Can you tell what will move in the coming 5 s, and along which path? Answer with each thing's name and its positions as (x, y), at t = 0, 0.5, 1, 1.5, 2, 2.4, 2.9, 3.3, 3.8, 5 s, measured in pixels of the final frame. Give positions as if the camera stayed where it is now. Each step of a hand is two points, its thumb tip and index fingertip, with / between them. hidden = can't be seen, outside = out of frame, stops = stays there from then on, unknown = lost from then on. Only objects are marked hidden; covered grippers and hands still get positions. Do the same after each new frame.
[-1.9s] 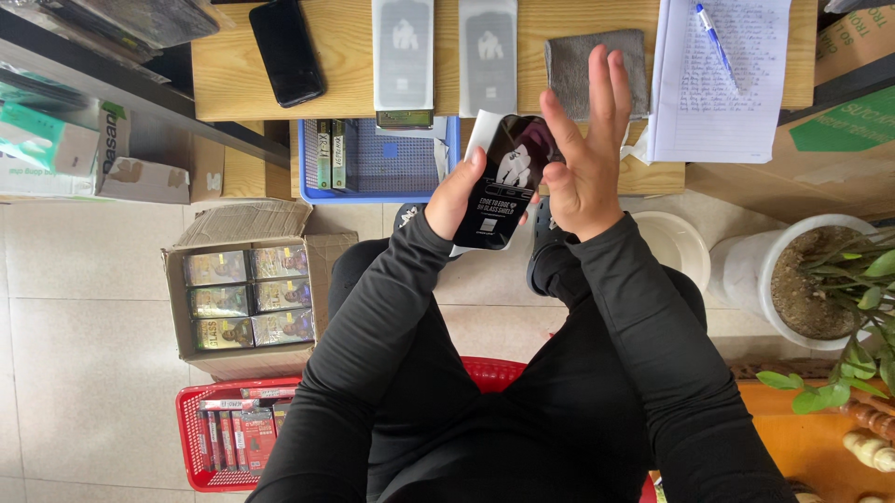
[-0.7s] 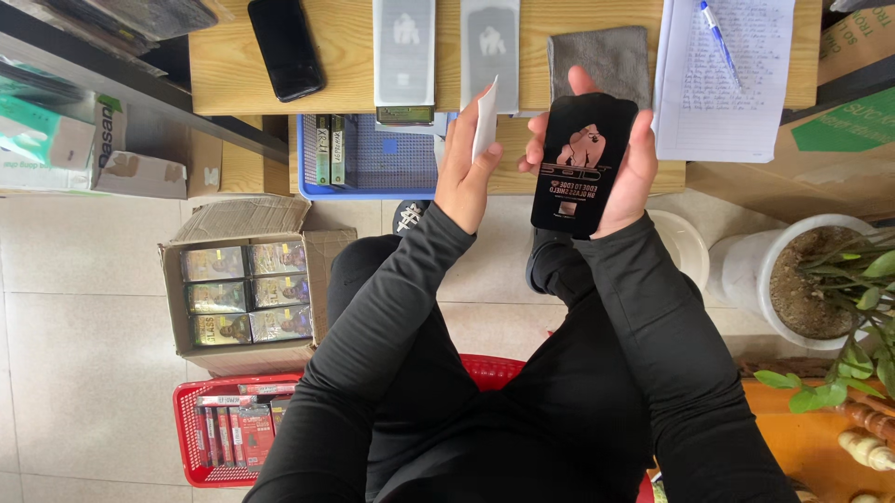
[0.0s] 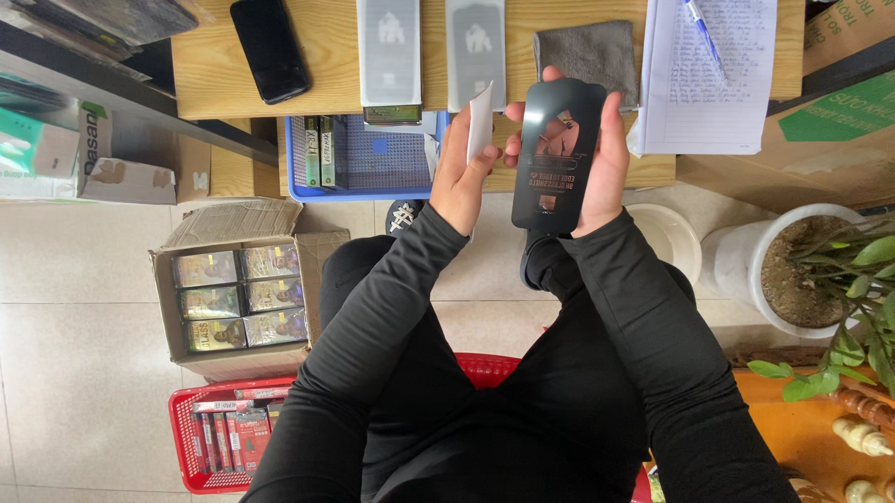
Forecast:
black glass screen protector with gorilla print: (558, 155) (539, 150) (519, 147) (499, 148) (513, 153) (512, 157) (517, 168) (541, 177) (542, 181) (593, 118)
white translucent sleeve: (480, 129) (479, 131) (492, 156) (478, 169) (484, 170) (481, 165) (493, 172) (497, 185) (496, 186) (549, 231)
left hand: (489, 152)/(485, 104) (493, 152)/(483, 101) (504, 157)/(518, 126) (464, 142)/(522, 137) (471, 150)/(490, 141) (475, 147)/(495, 139) (488, 152)/(500, 151) (508, 163)/(533, 166) (513, 163)/(529, 158) (549, 217)/(560, 214)
right hand: (618, 104)/(547, 81) (589, 112)/(548, 75) (548, 123)/(540, 84) (545, 140)/(552, 86) (556, 130)/(553, 86) (548, 149)/(549, 102) (559, 138)/(555, 112) (576, 136)/(535, 95) (590, 141)/(535, 99) (662, 76)/(604, 43)

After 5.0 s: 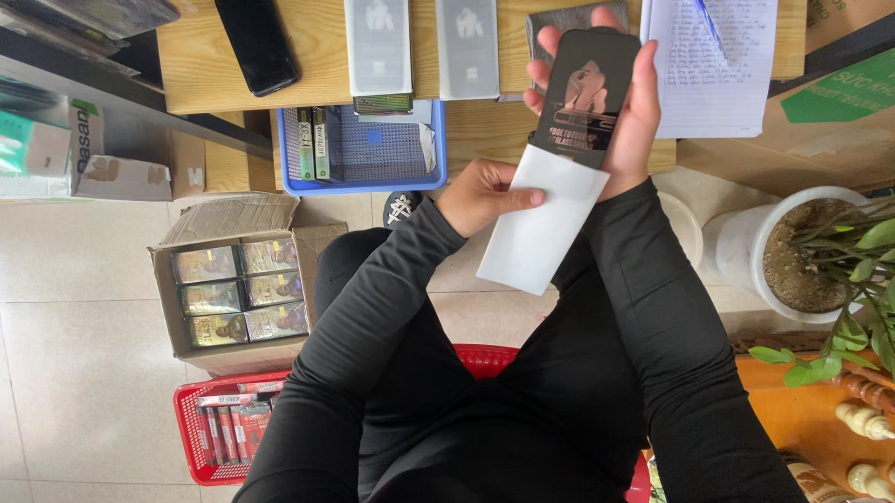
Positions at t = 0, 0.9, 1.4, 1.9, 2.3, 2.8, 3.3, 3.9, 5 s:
black glass screen protector with gorilla print: (585, 101) (493, 158) (432, 138) (516, 134) (518, 143) (483, 116) (369, 41) (379, 34) (379, 34)
white translucent sleeve: (543, 219) (493, 154) (431, 134) (516, 131) (518, 143) (483, 115) (369, 41) (379, 34) (379, 34)
black glass screen protector with gorilla print: (467, 43) (467, 43) (467, 43) (467, 43) (467, 43) (467, 43) (467, 43) (467, 43) (475, 71)
white translucent sleeve: (467, 43) (467, 43) (467, 43) (467, 43) (467, 43) (467, 43) (467, 43) (467, 43) (476, 70)
left hand: (542, 205)/(554, 202) (486, 129)/(484, 151) (352, 66)/(381, 78) (492, 124)/(486, 141) (502, 140)/(480, 157) (467, 110)/(451, 123) (352, 44)/(327, 26) (394, 32)/(392, 29) (475, 118)/(474, 121)
right hand: (655, 55)/(595, 22) (520, 123)/(518, 80) (450, 207)/(462, 228) (515, 106)/(506, 132) (546, 86)/(563, 116) (573, 66)/(576, 86) (526, 102)/(524, 121) (510, 122)/(510, 134) (505, 146)/(519, 131)

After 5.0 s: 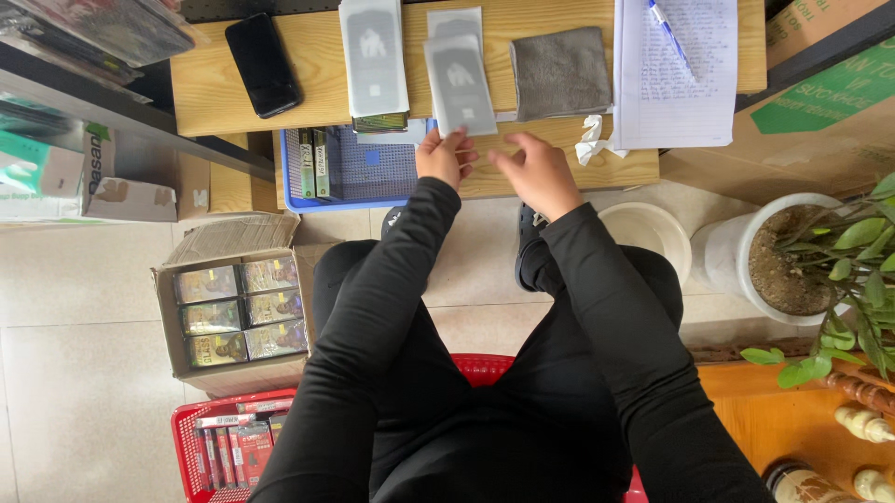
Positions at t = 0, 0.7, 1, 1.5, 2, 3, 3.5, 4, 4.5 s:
black glass screen protector with gorilla print: (460, 88) (420, 161) (426, 159) (431, 130) (491, 162) (601, 117) (528, 169) (514, 196) (494, 183)
white translucent sleeve: (460, 87) (416, 163) (420, 174) (431, 163) (483, 193) (523, 230) (517, 220) (508, 211) (493, 195)
left hand: (465, 135)/(463, 138) (421, 144)/(481, 141) (426, 149)/(479, 144) (422, 130)/(481, 126) (472, 167)/(529, 178) (514, 194)/(573, 219) (491, 191)/(563, 199) (472, 169)/(537, 180) (455, 156)/(506, 169)
right hand: (492, 158)/(505, 146) (440, 206)/(443, 221) (443, 223)/(445, 210) (453, 219)/(451, 214) (535, 125)/(500, 101) (691, 62)/(647, 60) (571, 95)/(531, 116) (535, 131)/(506, 137) (507, 158)/(493, 113)

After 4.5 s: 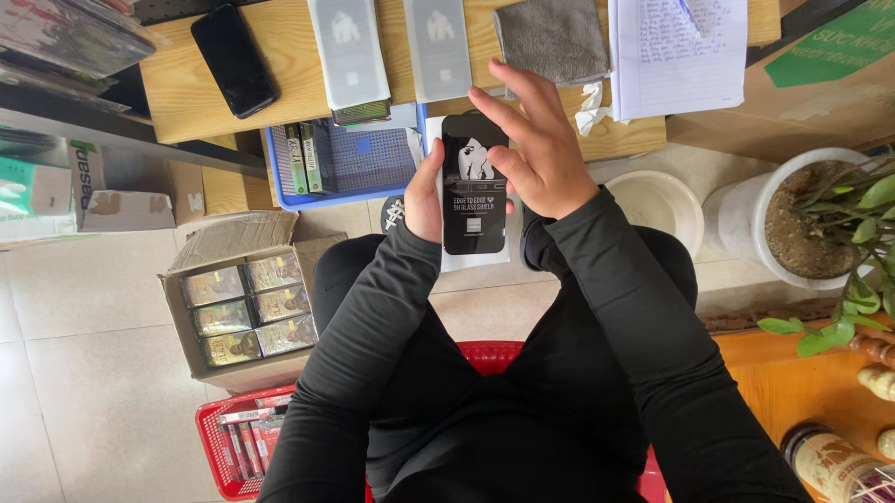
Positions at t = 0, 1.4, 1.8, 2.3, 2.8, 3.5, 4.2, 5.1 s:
black glass screen protector with gorilla print: (474, 183) (390, 161) (443, 178) (429, 168) (457, 181) (465, 189) (460, 185) (411, 146)
white translucent sleeve: (471, 200) (383, 173) (437, 188) (420, 181) (451, 193) (456, 197) (451, 194) (406, 152)
left hand: (439, 147)/(495, 156) (340, 127)/(413, 116) (404, 144)/(458, 134) (396, 140)/(450, 118) (423, 144)/(485, 151) (437, 146)/(476, 138) (421, 142)/(496, 153) (362, 121)/(425, 94)
right hand: (491, 149)/(473, 100) (411, 286)/(376, 239) (427, 282)/(395, 236) (445, 251)/(410, 203) (486, 186)/(472, 107) (469, 212)/(435, 145) (475, 180)/(458, 111) (463, 211)/(440, 135)

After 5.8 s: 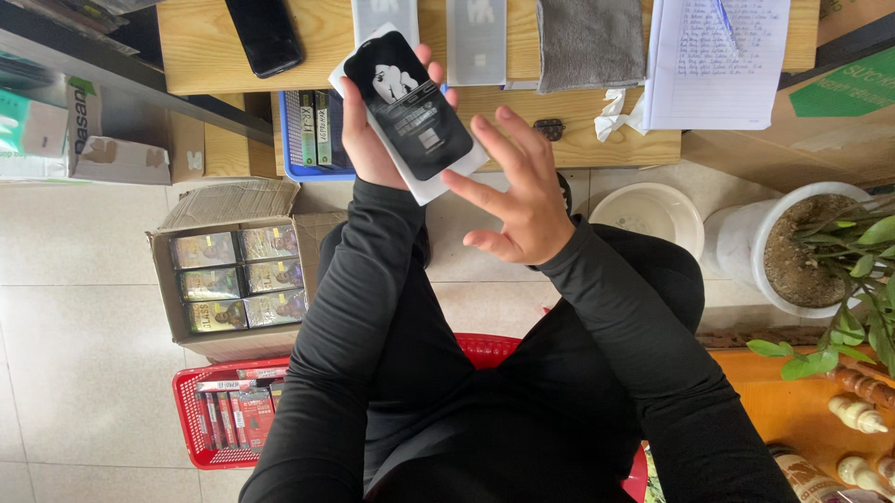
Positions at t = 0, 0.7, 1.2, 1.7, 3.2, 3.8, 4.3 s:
black glass screen protector with gorilla print: (408, 106) (406, 111) (428, 116) (470, 141) (543, 152) (548, 151) (549, 156)
white translucent sleeve: (408, 116) (408, 123) (428, 129) (447, 146) (470, 150) (481, 153) (479, 153)
left hand: (344, 85)/(391, 50) (345, 89)/(387, 51) (369, 87)/(403, 54) (450, 109)/(470, 61) (496, 132)/(486, 87) (503, 134)/(502, 112) (503, 140)/(501, 115)
right hand: (474, 251)/(444, 182) (499, 225)/(466, 160) (478, 250)/(445, 192) (484, 238)/(455, 188) (591, 110)/(538, 80) (601, 104)/(550, 80) (603, 113)/(552, 82)

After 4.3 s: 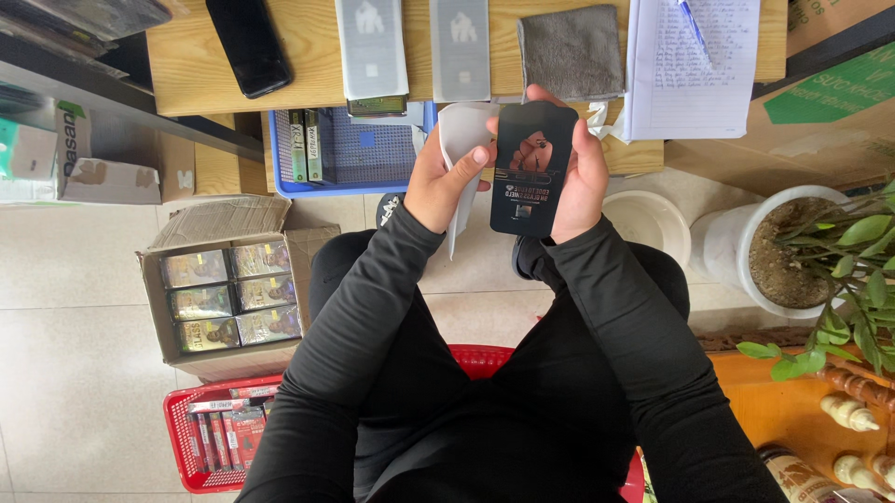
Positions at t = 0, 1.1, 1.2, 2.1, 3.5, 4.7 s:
black glass screen protector with gorilla print: (530, 169) (523, 165) (524, 164) (529, 149) (499, 161) (620, 132)
white translucent sleeve: (463, 168) (464, 168) (462, 166) (478, 158) (467, 207) (488, 197)
left hand: (485, 155)/(483, 130) (478, 146)/(481, 138) (477, 145)/(481, 129) (510, 181)/(494, 117) (463, 161)/(528, 160) (500, 178)/(485, 197)
right hand: (579, 127)/(531, 99) (568, 117)/(519, 91) (570, 117)/(522, 91) (566, 133)/(553, 81) (543, 156)/(555, 106) (723, 83)/(651, 51)

